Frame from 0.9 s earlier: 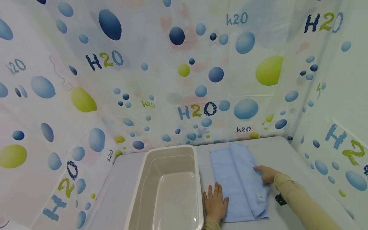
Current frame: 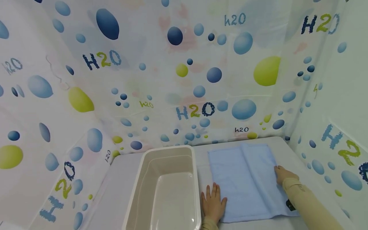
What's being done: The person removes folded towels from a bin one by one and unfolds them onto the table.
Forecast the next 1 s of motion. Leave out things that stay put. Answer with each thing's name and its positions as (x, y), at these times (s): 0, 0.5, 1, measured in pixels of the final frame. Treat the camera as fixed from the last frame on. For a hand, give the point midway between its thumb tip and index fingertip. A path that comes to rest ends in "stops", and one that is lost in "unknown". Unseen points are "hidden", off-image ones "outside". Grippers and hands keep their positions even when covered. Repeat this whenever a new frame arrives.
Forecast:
right hand: (273, 174) (279, 172) (284, 173)

